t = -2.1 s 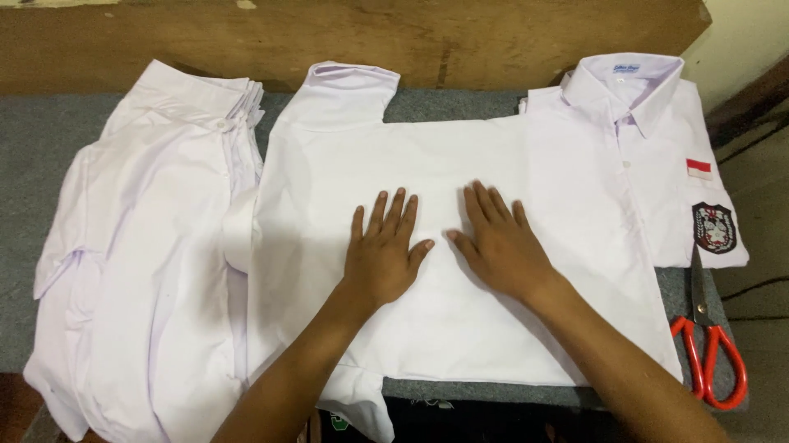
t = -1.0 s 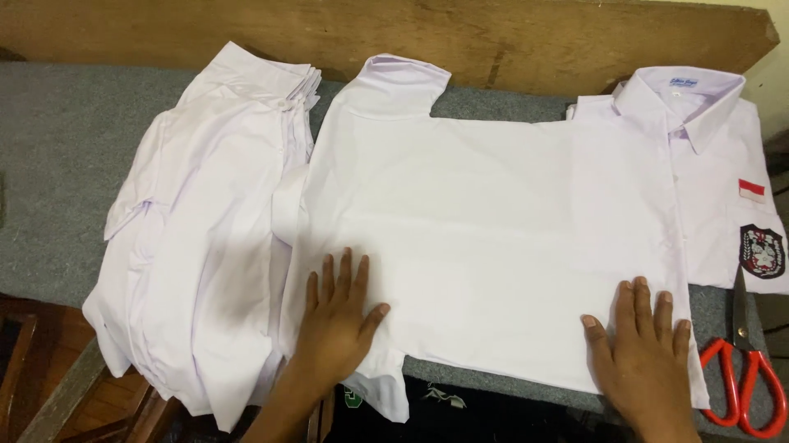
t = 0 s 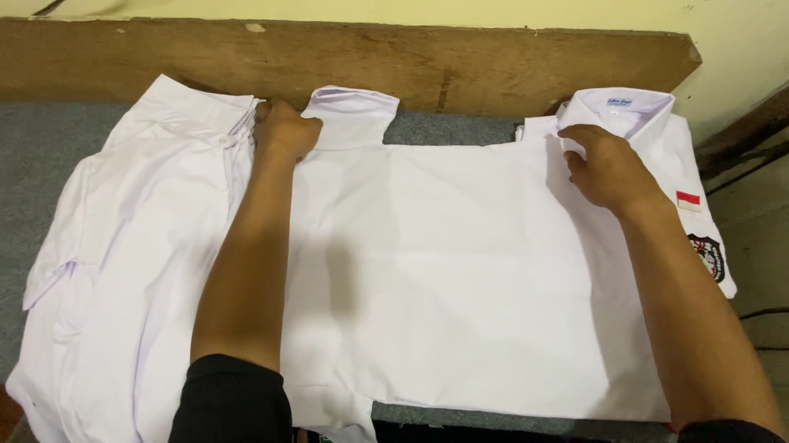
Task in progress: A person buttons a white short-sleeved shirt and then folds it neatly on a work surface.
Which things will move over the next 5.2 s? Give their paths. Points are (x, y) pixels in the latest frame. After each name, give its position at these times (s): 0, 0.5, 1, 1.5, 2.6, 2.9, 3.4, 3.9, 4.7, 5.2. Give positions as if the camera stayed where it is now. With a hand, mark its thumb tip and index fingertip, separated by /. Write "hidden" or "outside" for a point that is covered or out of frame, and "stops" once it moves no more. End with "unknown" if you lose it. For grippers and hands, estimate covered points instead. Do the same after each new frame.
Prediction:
left hand: (308, 125)/(287, 112) (290, 125)/(280, 134) (282, 209)/(270, 209) (289, 203)/(278, 200) (254, 186)/(270, 164) (259, 170)/(278, 178) (274, 150)/(274, 156) (281, 177)/(278, 160) (404, 211)/(393, 181) (422, 197)/(403, 167)
right hand: (574, 155)/(564, 132) (594, 155)/(593, 147) (609, 200)/(600, 191) (611, 218)/(595, 197) (608, 212)/(593, 194) (602, 208)/(597, 197) (601, 189)/(589, 169) (612, 174)/(610, 168) (494, 194)/(523, 168) (495, 188)/(494, 165)

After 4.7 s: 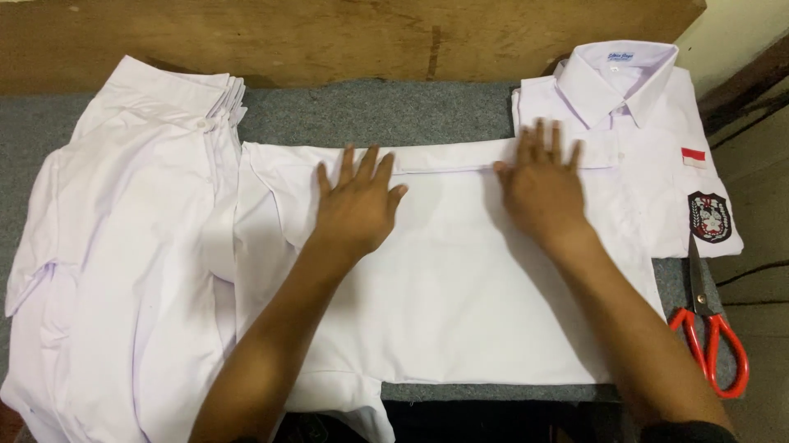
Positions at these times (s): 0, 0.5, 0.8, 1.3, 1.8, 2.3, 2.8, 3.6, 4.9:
left hand: (402, 185)/(388, 154) (419, 170)/(397, 139) (419, 170)/(397, 140) (418, 172)/(400, 138) (445, 164)/(443, 168) (448, 169)/(444, 174) (440, 164)/(443, 164) (441, 172)/(449, 163) (456, 177)/(465, 157)
right hand: (495, 161)/(523, 132) (495, 156)/(493, 132) (496, 150)/(493, 138) (607, 88)/(603, 90) (768, 96)/(758, 100) (743, 58)/(732, 79) (467, 166)/(460, 155) (478, 141)/(474, 138) (518, 126)/(517, 120)

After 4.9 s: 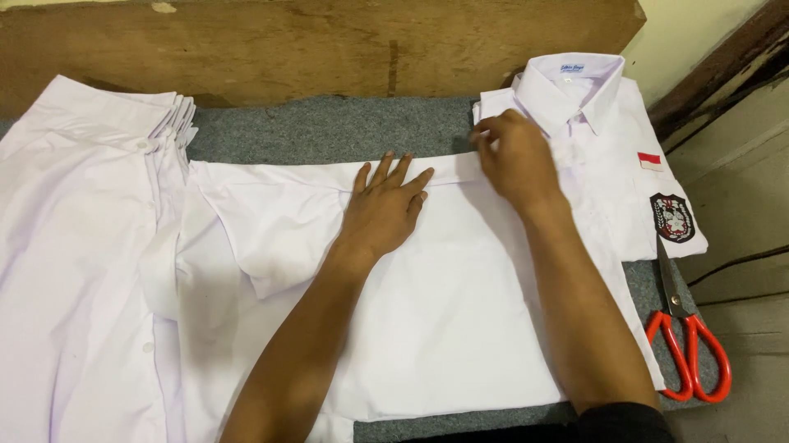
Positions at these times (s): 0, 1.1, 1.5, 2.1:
right hand: (481, 141)/(479, 134) (559, 129)/(555, 124) outside/(779, 128) (592, 154)/(602, 174)

